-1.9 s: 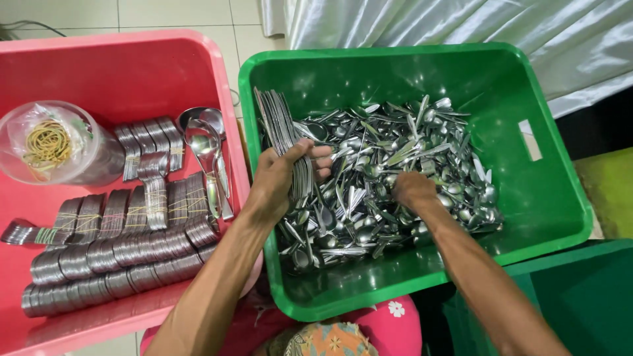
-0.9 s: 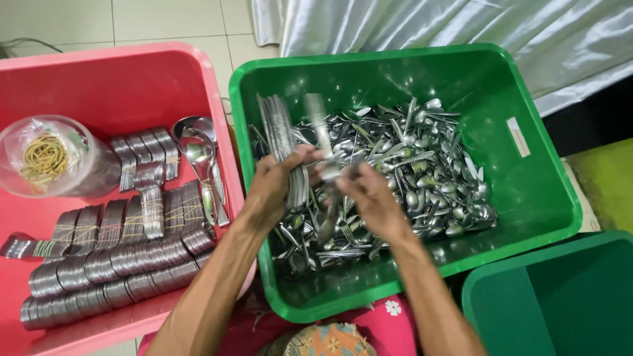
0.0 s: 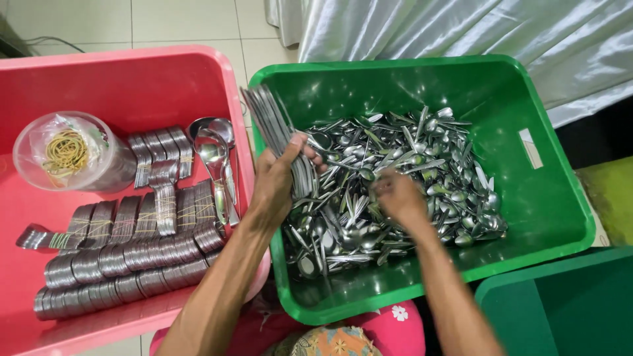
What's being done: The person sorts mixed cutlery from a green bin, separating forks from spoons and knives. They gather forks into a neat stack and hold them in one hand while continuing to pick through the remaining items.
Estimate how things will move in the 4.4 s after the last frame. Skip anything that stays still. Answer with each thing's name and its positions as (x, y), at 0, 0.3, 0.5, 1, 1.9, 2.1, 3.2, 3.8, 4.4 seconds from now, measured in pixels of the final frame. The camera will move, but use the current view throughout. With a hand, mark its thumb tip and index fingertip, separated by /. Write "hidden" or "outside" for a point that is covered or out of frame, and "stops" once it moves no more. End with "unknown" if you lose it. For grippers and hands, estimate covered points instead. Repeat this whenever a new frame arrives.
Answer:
stack of metal forks: (284, 143) (289, 154) (291, 156) (295, 151) (336, 171) (357, 204) (350, 233) (354, 238) (348, 242)
left hand: (295, 133)/(306, 138) (303, 140)/(310, 146) (304, 143)/(317, 150) (312, 148)/(318, 149) (349, 192)/(349, 203) (364, 227)/(357, 254) (361, 265)/(369, 268) (357, 271)/(359, 275) (359, 272)/(355, 276)
right hand: (381, 197)/(376, 181) (421, 170)/(426, 171) (423, 162)/(425, 159) (418, 171)/(424, 155) (393, 126)/(371, 128) (408, 117)/(386, 156) (360, 201)/(348, 175) (349, 197)/(358, 164) (360, 195)/(367, 181)

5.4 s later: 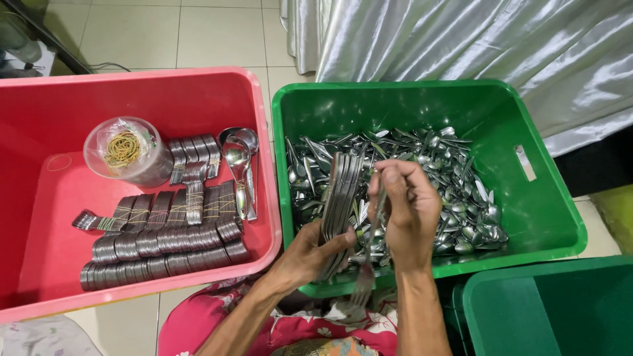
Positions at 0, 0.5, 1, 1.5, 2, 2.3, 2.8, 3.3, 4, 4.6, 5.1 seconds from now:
stack of metal forks: (338, 213) (343, 222) (357, 236) (368, 239) (358, 227) (357, 229) (354, 227) (354, 227) (354, 231) (350, 232) (349, 236)
single metal fork: (371, 242) (361, 222) hidden hidden hidden hidden hidden hidden hidden hidden hidden
left hand: (352, 239)/(351, 247) (354, 243)/(362, 240) (367, 264)/(369, 271) (374, 276)/(361, 272) (363, 255)/(364, 265) (363, 256)/(366, 260) (362, 255)/(363, 256) (358, 252)/(362, 236) (357, 252)/(362, 235) (356, 248)/(364, 237) (331, 232)/(366, 246)
right hand: (387, 174)/(375, 170) (364, 172)/(364, 170) (380, 170)/(360, 160) (406, 167)/(398, 207) (357, 194)/(352, 183) (353, 192)/(346, 188) (370, 187)/(375, 161) (347, 186)/(355, 168) (355, 187)/(359, 169) (351, 194)/(355, 171) (356, 193)/(346, 191)

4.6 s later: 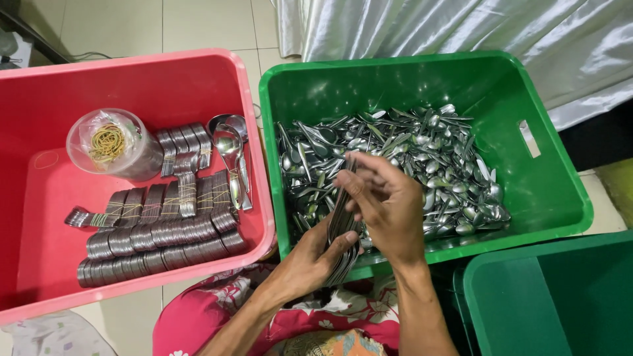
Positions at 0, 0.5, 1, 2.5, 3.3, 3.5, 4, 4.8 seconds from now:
stack of metal forks: (343, 220) (342, 224) (333, 211) (291, 181) (369, 222) (370, 219) (369, 225) (358, 221)
left hand: (351, 236)/(359, 224) (323, 221)/(362, 233) (342, 233)/(351, 209) (311, 199)/(320, 199) (365, 259)/(364, 251) (372, 269)/(365, 261) (377, 276)/(378, 273) (366, 266)/(365, 271)
right hand: (342, 180)/(346, 154) (346, 178)/(337, 177) (361, 178)/(356, 189) (292, 263)/(314, 181) (409, 144)/(387, 179) (407, 148)/(381, 177) (423, 146)/(356, 175) (353, 185)/(343, 177)

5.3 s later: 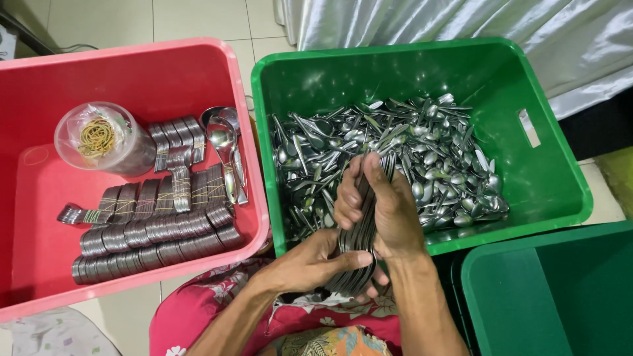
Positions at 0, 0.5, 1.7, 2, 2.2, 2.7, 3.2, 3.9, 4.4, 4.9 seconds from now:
stack of metal forks: (361, 222) (358, 222) (350, 246) (348, 228) (346, 213) (353, 225) (358, 230) (298, 176) (310, 178) (350, 204)
left hand: (367, 261)/(374, 271) (357, 251)/(363, 252) (360, 278)/(366, 275) (328, 223)/(363, 256) (356, 243)/(359, 246) (362, 253)/(364, 248) (370, 256)/(370, 271) (318, 179)/(333, 192) (328, 187)/(347, 192) (361, 228)/(363, 249)
right hand: (374, 161)/(355, 174) (376, 158)/(357, 151) (364, 217)/(354, 214) (381, 217)/(367, 221) (410, 250)/(392, 238) (385, 224)/(378, 209) (391, 135)/(380, 181) (303, 257)/(330, 176) (325, 244)/(335, 179) (360, 147)/(339, 139)

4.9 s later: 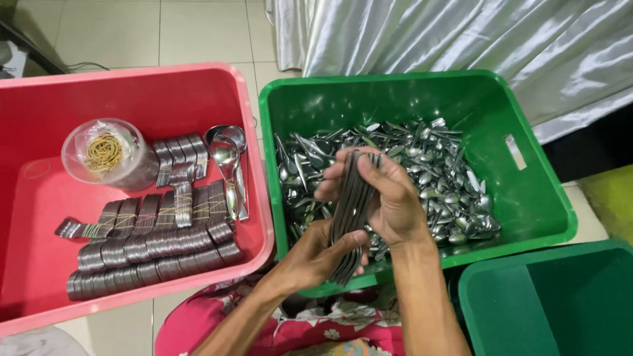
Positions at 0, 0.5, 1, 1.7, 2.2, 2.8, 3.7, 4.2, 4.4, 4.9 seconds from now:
stack of metal forks: (352, 213) (361, 223) (368, 220) (354, 222) (359, 216) (343, 215) (349, 224) (350, 229) stops
left hand: (362, 236)/(364, 257) (375, 262)/(362, 269) (374, 267)/(364, 279) (357, 248)/(353, 236) (359, 245)/(358, 217) (346, 243)/(346, 225) (347, 252)/(356, 236) (349, 256)/(355, 241) stops
right hand: (362, 160)/(342, 153) (399, 140)/(384, 181) (420, 141)/(372, 181) (373, 164)/(355, 189) (389, 156)/(353, 177) (377, 191)/(377, 165) (390, 190)/(388, 171) (380, 201)/(386, 178) (383, 201)/(389, 180) (382, 201)/(385, 185)

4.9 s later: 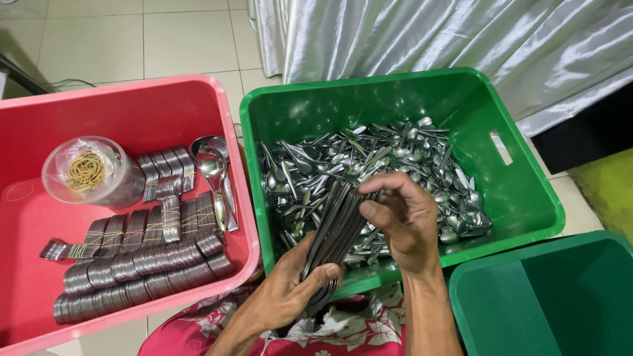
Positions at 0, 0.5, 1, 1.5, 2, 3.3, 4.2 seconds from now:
left hand: (333, 268)/(339, 251) (333, 267)/(336, 255) (334, 265)/(335, 255) (332, 268)/(336, 255) (334, 267)/(335, 260) (335, 270)/(328, 263) (336, 272)/(330, 265)
right hand: (363, 209)/(366, 192) (359, 216)/(364, 193) (352, 219)/(358, 194) (355, 218)/(357, 193) (354, 219)/(355, 193) (360, 220)/(359, 203) (348, 216)/(351, 196)

